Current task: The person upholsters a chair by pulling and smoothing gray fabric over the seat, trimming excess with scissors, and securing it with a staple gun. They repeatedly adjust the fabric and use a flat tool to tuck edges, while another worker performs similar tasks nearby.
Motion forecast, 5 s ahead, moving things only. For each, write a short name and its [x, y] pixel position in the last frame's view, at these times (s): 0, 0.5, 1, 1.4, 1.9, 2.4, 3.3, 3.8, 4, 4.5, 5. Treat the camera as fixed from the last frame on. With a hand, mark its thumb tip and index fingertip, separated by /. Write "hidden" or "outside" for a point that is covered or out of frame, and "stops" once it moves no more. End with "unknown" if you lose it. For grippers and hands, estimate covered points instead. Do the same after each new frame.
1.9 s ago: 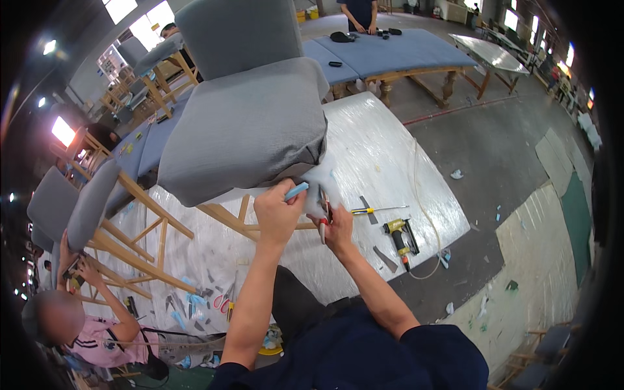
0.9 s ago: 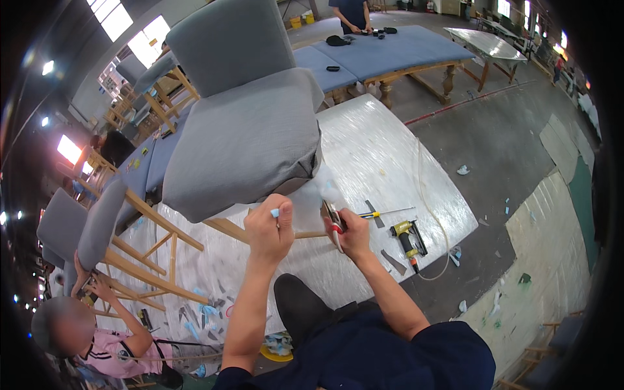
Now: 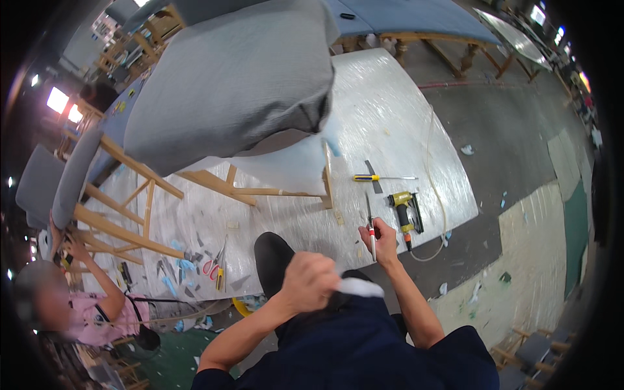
gray upholstered wooden chair: [234, 83] [234, 83] [234, 83] [234, 83] [234, 83] [234, 83] [234, 83] [231, 66] [218, 81] [205, 93] [207, 91]
red and white handled scissors: [371, 228] [339, 222] [306, 197] [301, 194] [308, 189] [388, 179] [361, 143] [341, 172] [305, 186] [276, 198] [289, 207]
white batting scrap: [359, 288] [285, 263] hidden hidden hidden hidden hidden hidden hidden hidden hidden
white batting scrap: hidden hidden hidden hidden hidden [305, 203] [315, 183] [285, 257] [243, 283] hidden hidden
left hand: [339, 280]/[337, 278] [275, 253]/[286, 254] [282, 147]/[278, 131] [282, 156]/[275, 142] [252, 163]/[273, 152] [286, 149]/[307, 154] [303, 150]/[311, 145] [285, 243]/[293, 244] [236, 274]/[244, 271] [244, 219]/[236, 217] [240, 209]/[231, 213]
right hand: [360, 231]/[369, 233] [318, 222]/[324, 203] [286, 196]/[302, 174] [282, 200]/[301, 176] [293, 197]/[312, 195] [386, 203]/[394, 165] [364, 161]/[379, 134] [326, 178]/[335, 155] [288, 192]/[300, 172] [257, 211]/[268, 191] [278, 219]/[279, 203]

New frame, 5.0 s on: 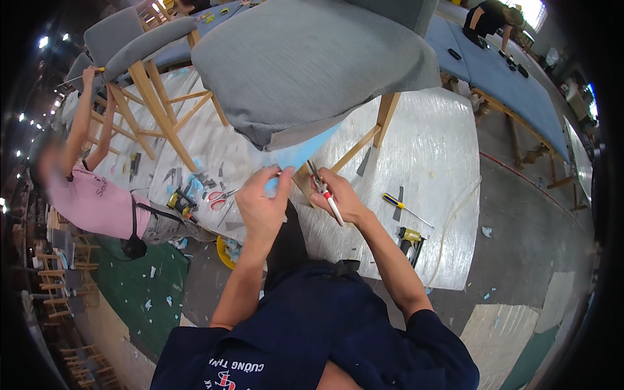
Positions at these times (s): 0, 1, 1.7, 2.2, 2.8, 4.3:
red and white handled scissors: [325, 193] [365, 164] [360, 132] [357, 146] [371, 190] [372, 208]
blue foam offcut: [275, 181] [292, 168] [296, 158] [302, 163] [271, 210] hidden
left hand: [289, 173]/[278, 171] [298, 172]/[297, 173] [306, 164]/[305, 167] [308, 167]/[305, 166] [276, 211]/[274, 201] [267, 164]/[259, 156]
right hand: [311, 198]/[318, 185] [370, 176]/[378, 157] [375, 134]/[365, 116] [372, 147]/[362, 125] [365, 205]/[374, 192] [304, 171]/[308, 168]

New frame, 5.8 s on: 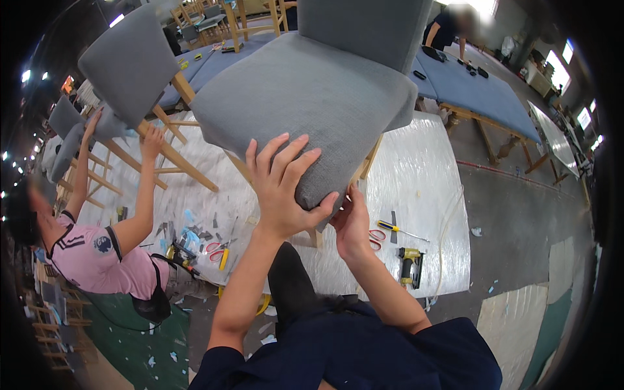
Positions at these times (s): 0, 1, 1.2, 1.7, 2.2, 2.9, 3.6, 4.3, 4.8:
left hand: [335, 194]/[318, 155] [275, 123]/[296, 108] [297, 132]/[311, 115] [227, 111]/[247, 89] [300, 119]/[318, 95] [362, 142]/[370, 121] [318, 203]/[325, 196] [240, 218]/[248, 220] [302, 289]/[296, 278]
right hand: [357, 186]/[337, 183] [360, 210]/[350, 213] [388, 190]/[371, 189] [389, 167]/[374, 168] [380, 168]/[369, 169] [376, 174]/[368, 175] [376, 194]/[358, 202] [381, 241]/[381, 244] [360, 260]/[360, 258]

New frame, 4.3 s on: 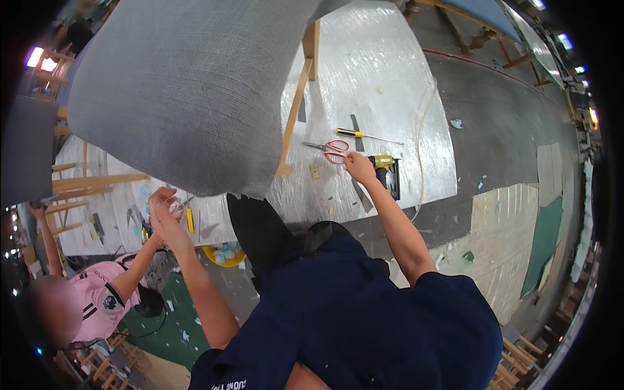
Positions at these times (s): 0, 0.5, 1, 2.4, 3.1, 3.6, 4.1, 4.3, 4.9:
thin dark metal tucking tool: hidden hidden hidden hidden [292, 195] [315, 192] [310, 163] [307, 145] [288, 56]
white stuffing wad: hidden hidden hidden hidden hidden [227, 148] [257, 218] [249, 226] [237, 106]
left hand: [162, 201]/[173, 196] [266, 235]/[257, 224] [264, 233]/[255, 219] [215, 213]/[212, 214] [218, 200]/[212, 186] [231, 161]/[239, 157] [250, 215]/[258, 210] [243, 221]/[255, 224] [185, 237]/[193, 232]
right hand: [340, 158]/[342, 160] [325, 177]/[325, 175] [331, 179]/[345, 164] [352, 188]/[352, 188] [275, 196]/[265, 214] [303, 191]/[298, 203] [259, 232]/[250, 208] [259, 228]/[253, 219] [241, 90]/[237, 86]

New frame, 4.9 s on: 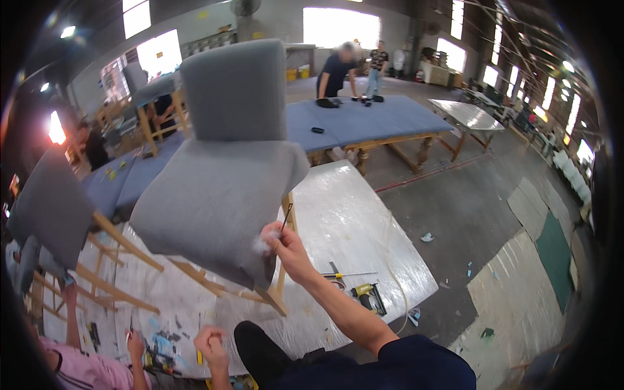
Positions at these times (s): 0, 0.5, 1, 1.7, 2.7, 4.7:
thin dark metal tucking tool: [287, 217] [237, 184] [218, 229] [184, 231] hidden hidden
white stuffing wad: [264, 242] [211, 208] [191, 220] [170, 217] hidden hidden
left hand: [214, 332]/[221, 330] [212, 253]/[211, 236] [171, 220]/[177, 228] [158, 215]/[162, 224] [171, 229]/[165, 219] [187, 222]/[168, 200]
right hand: [267, 234]/[264, 232] [219, 203]/[211, 200] [200, 225]/[199, 214] [197, 239]/[195, 230] [192, 218]/[191, 220] [222, 242]/[220, 245]

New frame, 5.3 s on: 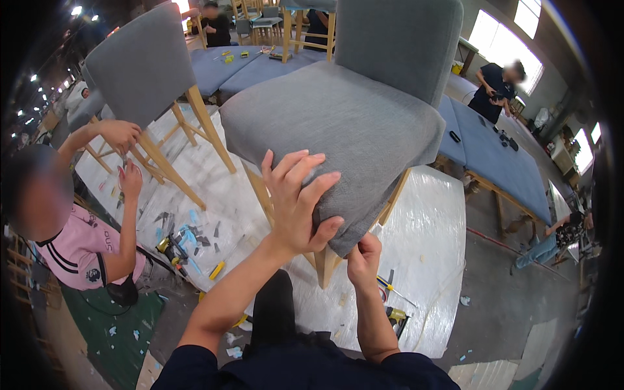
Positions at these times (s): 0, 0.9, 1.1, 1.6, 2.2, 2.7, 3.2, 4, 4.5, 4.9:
gray upholstered wooden chair: [336, 132] [343, 177] [331, 173] [356, 177] stops
thin dark metal tucking tool: hidden hidden hidden hidden [413, 292] [417, 260] [428, 240] [379, 257] [382, 245] hidden
small white stuffing tuft: hidden hidden hidden hidden [398, 303] [400, 272] [407, 239] [390, 233] [392, 231] hidden
left hand: [340, 222]/[328, 171] [229, 169]/[236, 164] [207, 181]/[214, 176] [294, 286]/[296, 284] [370, 274]/[385, 273] [395, 249]/[402, 251] [402, 246]/[402, 241] [396, 250]/[401, 248] [395, 255]/[398, 253] [405, 262]/[418, 249]
right hand: [344, 236]/[335, 234] [347, 273]/[358, 259] [362, 254]/[368, 241] [308, 315]/[313, 305] [401, 305]/[405, 299] [403, 276]/[402, 268] [409, 243]/[409, 243] [374, 273]/[365, 269] [381, 254]/[371, 253] [388, 249]/[381, 246]

